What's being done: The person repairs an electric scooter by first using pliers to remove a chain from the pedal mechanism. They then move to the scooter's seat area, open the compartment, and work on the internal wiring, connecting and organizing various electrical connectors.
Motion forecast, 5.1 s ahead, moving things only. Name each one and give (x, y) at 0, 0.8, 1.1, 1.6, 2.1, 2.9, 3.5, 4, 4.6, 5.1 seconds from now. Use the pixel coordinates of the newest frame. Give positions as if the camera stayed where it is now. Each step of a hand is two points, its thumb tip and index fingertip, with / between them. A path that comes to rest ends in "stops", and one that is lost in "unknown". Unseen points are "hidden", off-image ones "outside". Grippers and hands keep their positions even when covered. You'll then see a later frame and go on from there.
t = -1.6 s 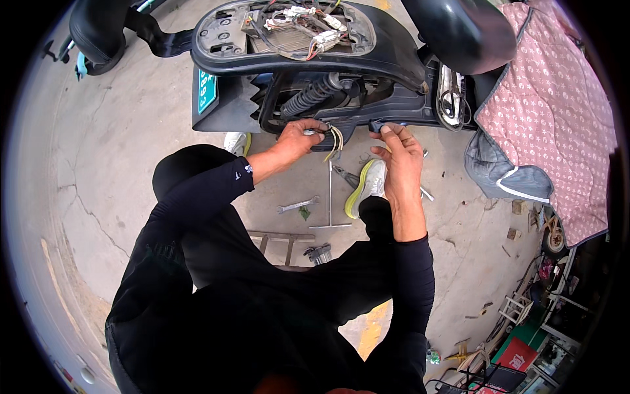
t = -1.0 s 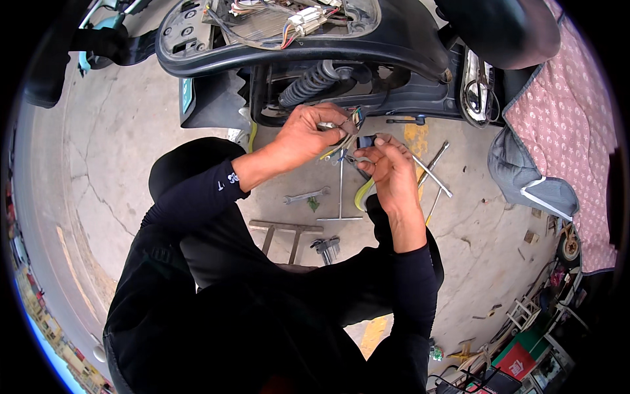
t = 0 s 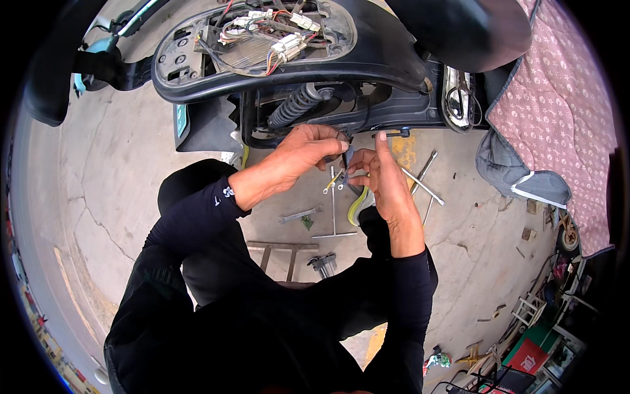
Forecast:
black cable with yellow wire ends and white connector: (341, 153) (342, 157) (342, 158) (339, 153) (333, 157) (315, 155) (307, 148) (306, 154) (308, 162) (309, 159)
roll of black electrical tape: (348, 156) (334, 155) (334, 157) (329, 157) (343, 142) (338, 130) (327, 133) (318, 138) (319, 159) (319, 156)
left hand: (344, 148)/(346, 149) (345, 141)/(346, 145) (347, 140)/(347, 145) (340, 141)/(341, 147) (327, 167)/(329, 160) (316, 144)/(317, 143) (309, 146)/(308, 140) (308, 147)/(309, 141) (305, 157)/(314, 150) (309, 158)/(317, 147)
right hand: (384, 132)/(349, 162) (366, 150)/(373, 138) (350, 147)/(353, 137) (349, 151)/(348, 150) (351, 142)/(348, 145) (345, 131)/(340, 130) (334, 135)/(329, 134) (329, 138)/(324, 138) (325, 156)/(322, 160) (326, 155)/(324, 158)

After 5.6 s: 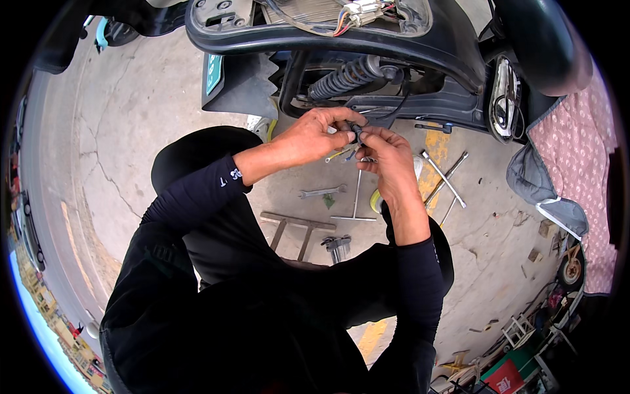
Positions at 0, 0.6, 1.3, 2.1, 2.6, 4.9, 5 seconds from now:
black cable with yellow wire ends and white connector: (351, 137) (352, 137) (350, 132) (366, 141) (380, 142) (384, 146) (385, 149)
left hand: (351, 139)/(362, 125) (351, 137)/(351, 133) (330, 146)/(343, 140) (360, 149)/(359, 149) (375, 138)/(378, 140) (386, 151)/(381, 156) (385, 151)/(381, 154)
right hand: (364, 134)/(360, 133) (363, 134)/(358, 133) (355, 134)/(348, 140) (366, 148)/(358, 151) (392, 145)/(385, 144) (395, 151)/(393, 150) (393, 151)/(390, 150)

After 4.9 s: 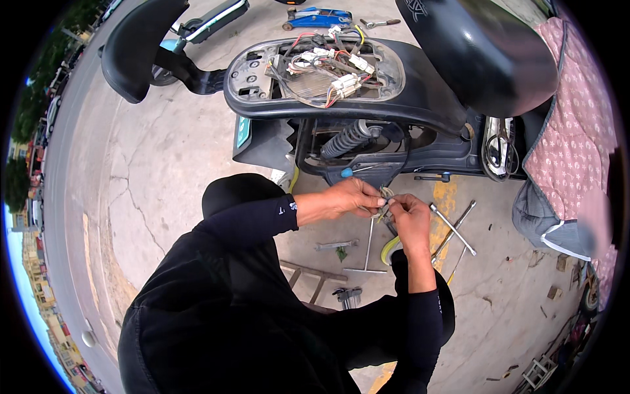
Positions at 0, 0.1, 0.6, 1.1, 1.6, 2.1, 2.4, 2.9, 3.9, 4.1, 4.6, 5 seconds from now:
black cable with yellow wire ends and white connector: (385, 199) (385, 201) (378, 203) (377, 207) (375, 198) (369, 192) (367, 193) (366, 189) (365, 183) (368, 184) (365, 183) (372, 189)
left hand: (385, 203)/(383, 208) (384, 203)/(382, 207) (380, 213)/(370, 212) (372, 224)/(362, 216) (372, 205)/(368, 202) (358, 201)/(354, 197) (351, 201)/(347, 199) (345, 200)/(348, 193) (352, 192)/(350, 188) (356, 194)/(355, 189) (356, 190)/(354, 184) (368, 190)/(363, 184)
right hand: (394, 203)/(393, 203) (392, 203)/(390, 203) (385, 207)/(381, 207) (378, 212)/(374, 214) (377, 193)/(374, 198) (366, 192)/(365, 197) (360, 195)/(360, 200) (358, 189)/(353, 197) (358, 180)/(354, 188) (362, 181)/(359, 190) (365, 180)/(363, 191) (416, 171)/(410, 181)

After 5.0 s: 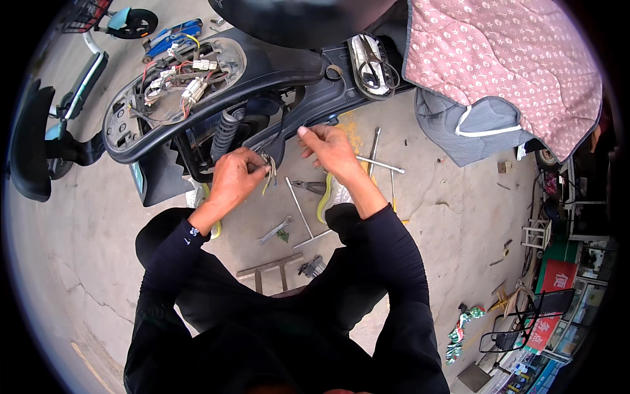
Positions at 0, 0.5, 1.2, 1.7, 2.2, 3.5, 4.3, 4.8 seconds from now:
black cable with yellow wire ends and white connector: (269, 165) (280, 169) (283, 170) (266, 159) (257, 154) (236, 161) (277, 137) (262, 110)
small white plastic piece: hidden hidden hidden (399, 59) (354, 106) hidden hidden hidden
left hand: (266, 169)/(259, 166) (277, 180)/(272, 177) (277, 187)/(272, 185) (258, 163)/(251, 164) (240, 148)/(253, 132) (229, 138)/(239, 139) (272, 148)/(269, 136) (249, 152)/(239, 130)
right hand: (300, 130)/(301, 142) (375, 78)/(391, 69) (398, 56)/(404, 59) (395, 62)/(393, 63) (348, 112)/(365, 99) (257, 165)/(253, 138) (289, 161)/(289, 143) (285, 150)/(285, 145)

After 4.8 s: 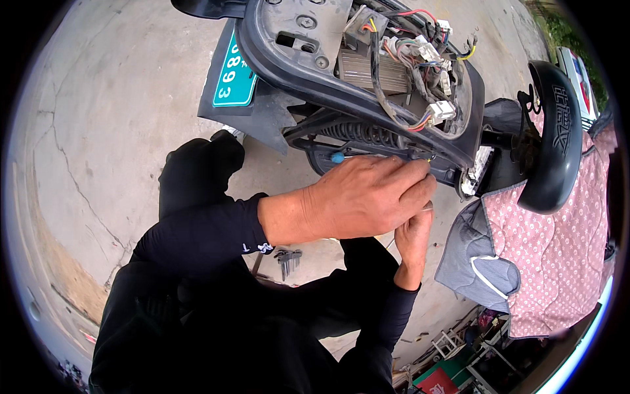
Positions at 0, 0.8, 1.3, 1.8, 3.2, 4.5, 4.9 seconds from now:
left hand: (410, 205)/(421, 179) (438, 92)/(442, 82) (442, 93)/(447, 92) (457, 91)/(461, 88) (468, 88)/(470, 85) (453, 84)/(450, 78) (458, 90)/(457, 81)
right hand: (398, 193)/(400, 187) (418, 145)/(426, 139) (417, 133)/(422, 134) (439, 129)/(438, 123) (446, 129)/(447, 123) (451, 122)/(459, 121) (449, 130)/(446, 120)

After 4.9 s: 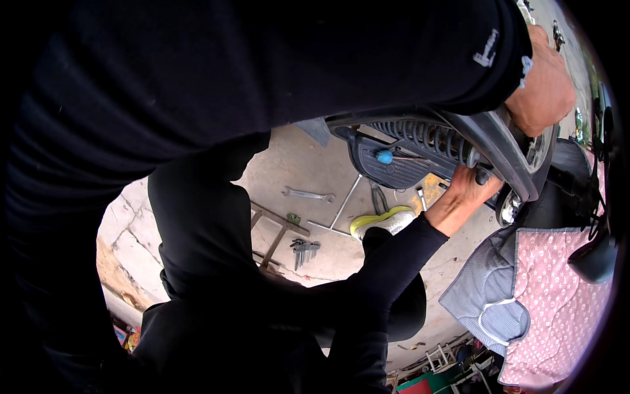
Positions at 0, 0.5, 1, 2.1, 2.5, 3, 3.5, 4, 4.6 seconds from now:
black cable with yellow wire ends and white connector: hidden hidden hidden hidden (516, 119) (514, 118) (510, 121) (507, 123) (507, 98)
left hand: (535, 114)/(534, 101) (528, 107)/(529, 94) (530, 100)/(530, 85) (525, 106)/(526, 84) (534, 111)/(536, 101) (520, 102)/(523, 84) (521, 113)/(520, 101) (520, 135)/(513, 112) (491, 107)/(490, 95)
right hand: (507, 153)/(505, 140) (511, 145)/(502, 132) (509, 137)/(507, 131) (509, 150)/(513, 139) (501, 140)/(504, 131) (496, 139)/(497, 132) (485, 137)/(483, 129) (488, 140)/(489, 131) (463, 129)/(471, 122)

